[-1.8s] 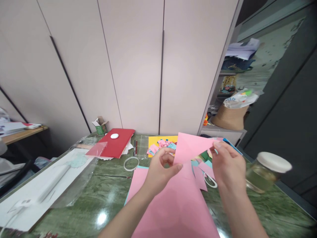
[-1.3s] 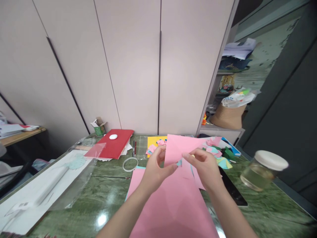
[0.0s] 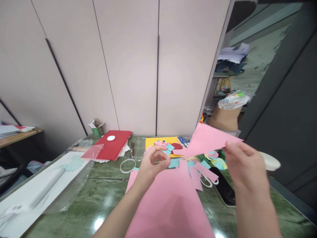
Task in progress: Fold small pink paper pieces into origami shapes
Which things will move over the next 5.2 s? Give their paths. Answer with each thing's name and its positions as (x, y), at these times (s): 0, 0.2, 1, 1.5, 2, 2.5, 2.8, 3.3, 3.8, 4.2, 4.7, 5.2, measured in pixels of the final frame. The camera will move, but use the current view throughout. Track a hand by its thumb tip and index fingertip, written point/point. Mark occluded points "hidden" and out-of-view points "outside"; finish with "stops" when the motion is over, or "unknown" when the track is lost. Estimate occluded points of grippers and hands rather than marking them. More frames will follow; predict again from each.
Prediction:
small pink folded paper: (207, 140) (182, 149) (219, 134) (175, 150) (178, 149) (205, 145) (183, 159) (182, 167) (178, 159) (176, 161) (176, 159) (197, 163)
left hand: (171, 160)/(167, 151) (180, 168)/(175, 154) (165, 155)/(158, 149) (176, 165)/(172, 153) (175, 165)/(170, 154) (159, 151)/(156, 144) (170, 158)/(176, 156) (177, 179)/(179, 158) (169, 161)/(170, 151) (166, 159)/(171, 156) (167, 162)/(164, 162) (172, 167)/(179, 156)
right hand: (228, 143)/(228, 147) (198, 148)/(201, 155) (213, 145)/(217, 149) (178, 157)/(180, 161) (204, 148)/(205, 150) (240, 146)/(241, 150) (212, 153)/(214, 159) (198, 155)/(201, 159) (182, 156)/(186, 137) (187, 158)/(182, 155) (205, 157)/(186, 142) (190, 160)/(191, 159)

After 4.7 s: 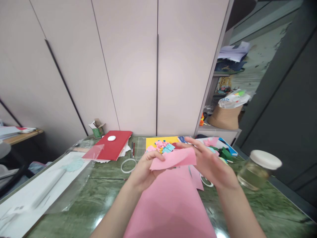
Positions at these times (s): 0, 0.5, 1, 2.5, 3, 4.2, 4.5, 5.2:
small pink folded paper: (176, 158) (197, 162) (181, 165) (184, 169) (184, 169) (184, 169) (184, 169) (181, 169)
left hand: (167, 161)/(164, 161) (172, 166)/(178, 156) (176, 168)/(184, 164) (178, 174)/(182, 154) (179, 175)/(183, 155) (178, 175)/(181, 152) (178, 174)/(180, 152) (176, 173)/(180, 153)
right hand: (205, 156)/(186, 141) (190, 159)/(191, 158) (178, 161)/(177, 161) (188, 154)/(187, 159) (190, 152)/(189, 158) (197, 148)/(190, 156) (190, 152)/(190, 160) (190, 152)/(189, 159)

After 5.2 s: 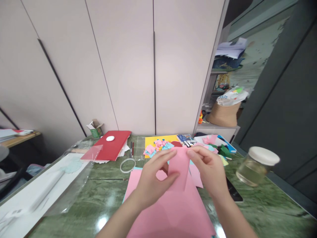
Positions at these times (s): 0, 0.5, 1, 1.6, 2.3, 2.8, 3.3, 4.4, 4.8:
small pink folded paper: (179, 168) (179, 167) (177, 165) (175, 163) (173, 159) (172, 158) (171, 155) (168, 150) (168, 149)
left hand: (174, 173)/(177, 152) (173, 172)/(177, 150) (171, 170)/(173, 148) (170, 169)/(169, 145) (170, 169)/(166, 141) (169, 167)/(166, 141) (171, 168)/(173, 147) (169, 166)/(166, 142) (169, 166)/(163, 139)
right hand: (187, 151)/(186, 158) (184, 153)/(188, 159) (182, 154)/(189, 162) (179, 155)/(187, 163) (178, 156)/(185, 164) (178, 155)/(184, 164) (176, 157)/(183, 166) (175, 158)/(181, 166) (175, 158)/(180, 165)

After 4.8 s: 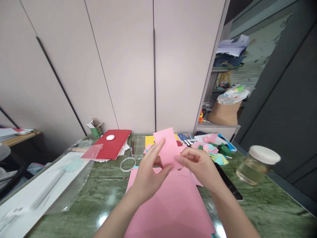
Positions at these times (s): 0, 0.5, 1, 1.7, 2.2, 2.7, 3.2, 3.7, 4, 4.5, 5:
small pink folded paper: (168, 148) (166, 147) (177, 162) (180, 164) (183, 168) (175, 159) (168, 159) (163, 154) (163, 153) (170, 160) (174, 166)
left hand: (169, 165)/(163, 137) (168, 163)/(161, 137) (173, 174)/(181, 151) (174, 181)/(181, 152) (175, 185)/(183, 153) (171, 173)/(173, 144) (170, 169)/(175, 149) (167, 166)/(169, 141) (167, 164)/(165, 140) (172, 173)/(174, 146) (173, 179)/(180, 151)
right hand: (175, 157)/(180, 164) (176, 159)/(181, 166) (181, 153)/(188, 162) (185, 149)/(190, 157) (191, 147)/(192, 157) (179, 153)/(191, 164) (174, 158)/(182, 168) (173, 158)/(178, 170) (174, 159)/(177, 170) (177, 159)/(182, 168) (177, 157)/(180, 165)

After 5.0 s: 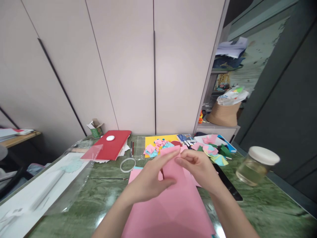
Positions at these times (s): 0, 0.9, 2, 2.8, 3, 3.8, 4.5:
small pink folded paper: (173, 167) (176, 172) (181, 173) (178, 184) (168, 168) (171, 156) (172, 152)
left hand: (172, 179)/(179, 151) (172, 189)/(188, 172) (172, 175)/(183, 156) (175, 172)/(182, 167) (165, 161)/(173, 152) (166, 158)/(166, 145) (167, 156)/(167, 153)
right hand: (176, 158)/(180, 165) (181, 152)/(184, 157) (185, 148)/(187, 152) (174, 155)/(171, 155) (167, 164)/(169, 141) (180, 152)/(176, 150) (187, 168)/(178, 138)

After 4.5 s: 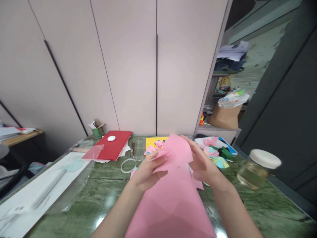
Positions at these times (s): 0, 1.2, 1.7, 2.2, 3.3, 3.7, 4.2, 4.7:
small pink folded paper: (174, 153) (178, 166) (177, 166) (177, 166) (182, 170) (182, 171) (179, 169) (176, 165)
left hand: (169, 157)/(169, 154) (175, 168)/(168, 158) (173, 168)/(175, 150) (174, 167)/(175, 152) (178, 173)/(181, 155) (178, 174)/(181, 154) (175, 172)/(178, 151) (171, 168)/(173, 148)
right hand: (190, 169)/(180, 139) (180, 157)/(180, 157) (179, 162)/(178, 156) (180, 161)/(188, 164) (187, 153)/(188, 158) (191, 151)/(190, 160) (185, 153)/(189, 162) (181, 156)/(188, 165)

